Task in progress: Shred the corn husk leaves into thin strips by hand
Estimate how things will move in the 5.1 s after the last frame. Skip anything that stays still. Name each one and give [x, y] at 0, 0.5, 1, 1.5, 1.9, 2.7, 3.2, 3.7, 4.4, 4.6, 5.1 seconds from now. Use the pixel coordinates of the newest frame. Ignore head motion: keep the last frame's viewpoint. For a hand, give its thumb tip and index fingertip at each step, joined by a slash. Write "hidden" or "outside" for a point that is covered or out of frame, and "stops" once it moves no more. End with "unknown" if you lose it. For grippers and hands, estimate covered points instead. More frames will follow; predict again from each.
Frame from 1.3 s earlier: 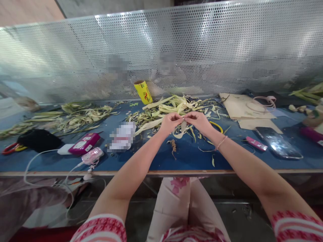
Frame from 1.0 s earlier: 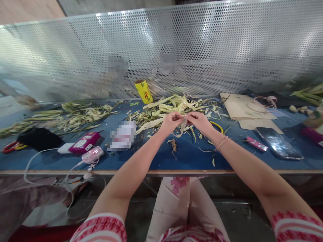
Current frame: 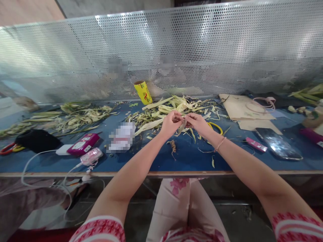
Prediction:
right hand: [183, 117]/[184, 120] [182, 119]/[183, 119] [183, 121]/[184, 121] [185, 121]/[185, 120] [184, 122]/[184, 121] [184, 122]/[185, 120] [186, 122]/[184, 122] [187, 122]/[185, 122] [186, 122]/[184, 125] stops

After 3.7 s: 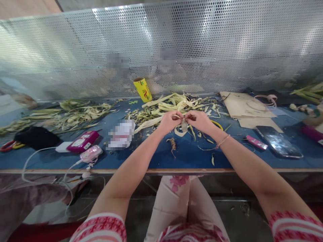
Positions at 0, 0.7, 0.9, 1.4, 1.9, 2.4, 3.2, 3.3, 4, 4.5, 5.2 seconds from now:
left hand: [181, 122]/[182, 119] [184, 118]/[180, 117] [183, 119]/[179, 117] [184, 121]/[180, 118] [186, 120]/[182, 118] [185, 119]/[180, 117] [184, 119]/[180, 117] [184, 119]/[180, 117] [185, 120]/[180, 117] [186, 116]/[183, 117] [186, 119]/[182, 119]

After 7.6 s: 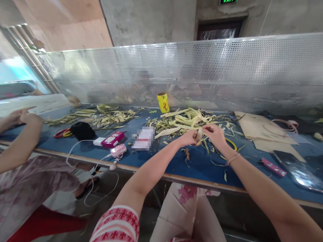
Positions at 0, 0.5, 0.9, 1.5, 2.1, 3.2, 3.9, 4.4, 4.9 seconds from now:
pale green corn husk strip: [199, 134] [200, 136] [201, 137] [202, 128] [182, 123] [183, 120] [185, 121] [190, 124] [193, 126]
scissors with red and yellow handles: [230, 144] [230, 144] [230, 144] [230, 144] [219, 143] [213, 130] [207, 135] stops
left hand: [201, 146]/[201, 140] [202, 131]/[199, 132] [202, 133]/[199, 132] [199, 132]/[198, 131] [186, 122]/[182, 123] [186, 121]/[182, 122] [187, 122]/[183, 122] [190, 126]/[187, 124] [193, 126]/[189, 125]
right hand: [203, 129]/[202, 128] [200, 131]/[201, 131] [200, 132]/[201, 127] [207, 127]/[205, 125] [219, 142]/[217, 138] [211, 131]/[211, 124] [200, 135]/[203, 129] [199, 136]/[202, 130] [199, 136]/[200, 132]

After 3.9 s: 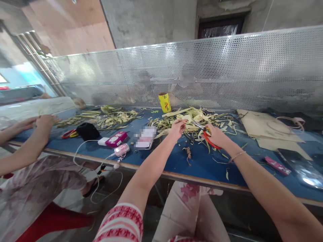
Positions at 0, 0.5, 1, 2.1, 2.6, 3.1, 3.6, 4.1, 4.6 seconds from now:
pale green corn husk strip: [186, 120] [191, 123] [194, 125] [194, 125] [195, 125] stops
left hand: [187, 121]/[184, 121] [191, 125]/[188, 123] [194, 126]/[190, 125] [195, 125]/[190, 125] [194, 126]/[190, 124] [193, 125]/[190, 123] [195, 125]/[191, 124] stops
right hand: [201, 134]/[204, 128] [200, 135]/[203, 129] [200, 135]/[201, 131] [200, 134]/[201, 132] [200, 134]/[203, 132] [200, 133]/[202, 132] [201, 134]/[202, 132] [200, 134]/[202, 134] [204, 128]/[205, 128]

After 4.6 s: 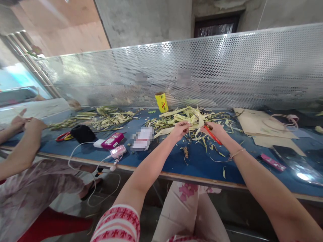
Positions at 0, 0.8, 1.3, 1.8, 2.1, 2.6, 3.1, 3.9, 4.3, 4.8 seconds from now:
pale green corn husk strip: [194, 124] [197, 127] [197, 134] [198, 134] [198, 134] [196, 129] [199, 135] [200, 135] [202, 129] [200, 128]
scissors with red and yellow handles: [208, 130] [230, 138] stops
left hand: [193, 125]/[188, 124] [197, 128]/[193, 128] [195, 135]/[196, 134] [196, 135]/[196, 136] [198, 134]/[196, 134] [198, 134]/[196, 127] [198, 134]/[197, 135] [196, 135]/[196, 137] [198, 131]/[195, 131] [202, 130]/[198, 133]
right hand: [201, 127]/[202, 128] [200, 128]/[198, 124] [196, 132]/[194, 130] [197, 132]/[195, 132] [197, 131]/[195, 131] [197, 132]/[196, 134] [200, 132]/[199, 134] [202, 134]/[202, 136] [207, 123]/[206, 125] [205, 122]/[205, 124]

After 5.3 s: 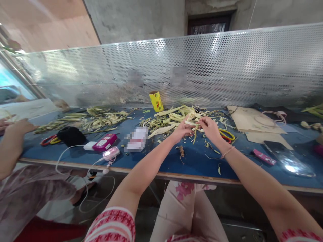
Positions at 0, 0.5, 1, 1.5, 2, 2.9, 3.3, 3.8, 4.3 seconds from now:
left hand: [194, 131]/[192, 117] [198, 130]/[195, 132] [194, 126]/[194, 128] [192, 128]/[194, 130] [193, 127]/[194, 128] [196, 126]/[193, 128] [195, 125]/[192, 128] stops
right hand: [199, 121]/[198, 122] [197, 124]/[195, 126] [201, 119]/[200, 120] [193, 126]/[196, 127] [193, 127]/[196, 129] [193, 127]/[195, 130] [193, 128]/[195, 130] [192, 127]/[196, 131] [193, 127]/[194, 123]

